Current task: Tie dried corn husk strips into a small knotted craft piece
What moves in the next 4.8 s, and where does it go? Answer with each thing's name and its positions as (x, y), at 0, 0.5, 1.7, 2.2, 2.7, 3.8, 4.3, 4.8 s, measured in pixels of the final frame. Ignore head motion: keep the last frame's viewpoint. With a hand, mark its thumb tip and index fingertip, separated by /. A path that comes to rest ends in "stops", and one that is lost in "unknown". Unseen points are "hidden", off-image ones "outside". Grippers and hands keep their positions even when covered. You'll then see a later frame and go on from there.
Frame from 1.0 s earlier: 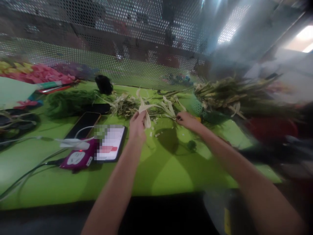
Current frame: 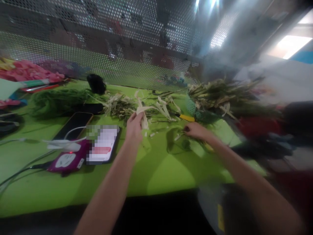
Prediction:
pale dried corn husk strips: (142, 111) (139, 110) (140, 110) (152, 115) (165, 119) (181, 109) (171, 116) (172, 117)
left hand: (143, 112)/(142, 112) (142, 111)/(141, 111) (142, 111)/(141, 111) (155, 118)/(153, 115) (166, 123)/(163, 120) (152, 126)/(150, 116) (168, 125)/(166, 127) (168, 125)/(168, 127)
right hand: (187, 133)/(184, 131) (173, 116)/(170, 115) (194, 121)/(192, 118) (215, 126)/(215, 125) (228, 164)/(223, 160) (180, 114)/(183, 115) (169, 125)/(171, 126) (170, 126)/(172, 126)

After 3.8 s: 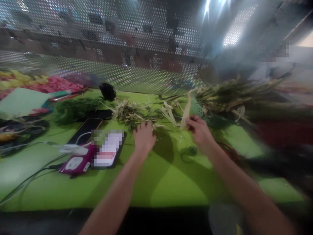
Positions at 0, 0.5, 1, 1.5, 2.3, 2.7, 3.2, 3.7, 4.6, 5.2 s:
pale dried corn husk strips: (186, 114) (174, 122) (176, 123) (175, 122) (175, 122) (169, 129) (178, 112) (162, 112) (140, 109) (168, 122)
left hand: (156, 132)/(154, 121) (171, 132)/(170, 133) (171, 131)/(171, 133) (170, 133)/(171, 135) (170, 132)/(170, 135) (155, 126)/(154, 126) (156, 121)/(156, 122) (163, 125)/(165, 125) (146, 119)/(144, 121) (169, 133)/(167, 130)
right hand: (185, 120)/(187, 120) (172, 132)/(175, 132) (173, 133)/(176, 133) (170, 132)/(175, 134) (171, 133)/(174, 133) (175, 146)/(176, 143) (179, 127)/(182, 127) (163, 125)/(163, 125) (167, 132)/(161, 128) (174, 121)/(170, 122)

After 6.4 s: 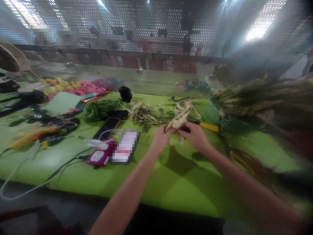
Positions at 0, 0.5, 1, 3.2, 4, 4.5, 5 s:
pale dried corn husk strips: (179, 121) (179, 123) (180, 124) (181, 119) (196, 120) (197, 122) (177, 120)
left hand: (176, 129)/(175, 129) (175, 130)/(175, 131) (176, 130)/(177, 130) (180, 131)/(177, 134) (190, 137)/(187, 148) (184, 132)/(185, 141) (167, 127)/(166, 134)
right hand: (178, 131)/(178, 131) (178, 132)/(179, 131) (178, 133)/(178, 132) (175, 132)/(177, 125) (192, 114)/(191, 129) (202, 107)/(201, 124) (214, 110)/(230, 85)

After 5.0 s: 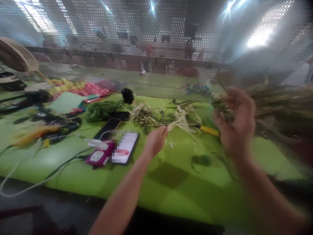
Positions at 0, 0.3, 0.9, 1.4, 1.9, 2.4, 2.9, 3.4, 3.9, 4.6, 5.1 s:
pale dried corn husk strips: (177, 123) (174, 134) (174, 126) (179, 126) (183, 128) (181, 128) (181, 129) (183, 127) (182, 132) (182, 131) (185, 131)
left hand: (167, 129)/(166, 137) (174, 137)/(174, 142) (180, 131)/(184, 131) (180, 132)/(182, 139) (181, 132)/(183, 139) (181, 131)/(181, 136) (182, 132)/(181, 137) (180, 131)/(181, 139) (182, 133)/(186, 138) (181, 132)/(182, 139) (185, 137)/(187, 143)
right hand: (214, 114)/(229, 89) (175, 139)/(169, 130) (175, 133)/(174, 141) (186, 126)/(183, 122) (187, 124)/(189, 126) (182, 129)/(185, 125) (185, 127)/(185, 122) (183, 128)/(185, 127) (183, 128)/(183, 126) (181, 129)/(180, 126) (187, 124)/(188, 124)

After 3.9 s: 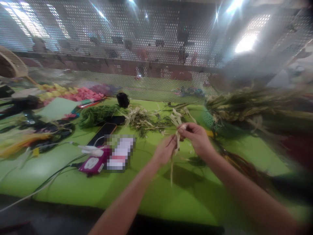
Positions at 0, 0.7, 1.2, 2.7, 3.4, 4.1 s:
pale dried corn husk strips: (178, 134) (177, 134) (180, 133) (187, 130) (178, 120) (169, 114)
left hand: (178, 136)/(181, 141) (176, 135)/(178, 142) (181, 140)/(183, 145) (180, 140)/(183, 147) (171, 133)/(171, 141) (166, 129)/(166, 134)
right hand: (178, 130)/(179, 129) (176, 132)/(176, 129) (181, 127)/(183, 126) (194, 116)/(196, 117) (191, 118)/(189, 116) (187, 126)/(184, 133)

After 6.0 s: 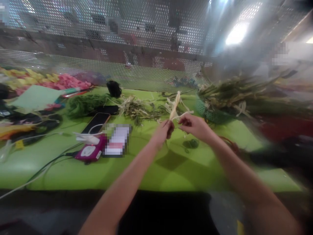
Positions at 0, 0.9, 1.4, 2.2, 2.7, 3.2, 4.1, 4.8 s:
pale dried corn husk strips: (175, 108) (172, 107) (177, 102) (171, 101) hidden hidden (188, 122) (184, 107)
yellow-handled scissors: (219, 147) (219, 147) (213, 149) (204, 151) (196, 145) (223, 147) (223, 145) (223, 145)
left hand: (172, 120)/(173, 127) (167, 120)/(168, 126) (166, 116)/(167, 122) (163, 114)/(164, 121) unknown
right hand: (179, 127)/(180, 125) (194, 130)/(190, 126) unknown

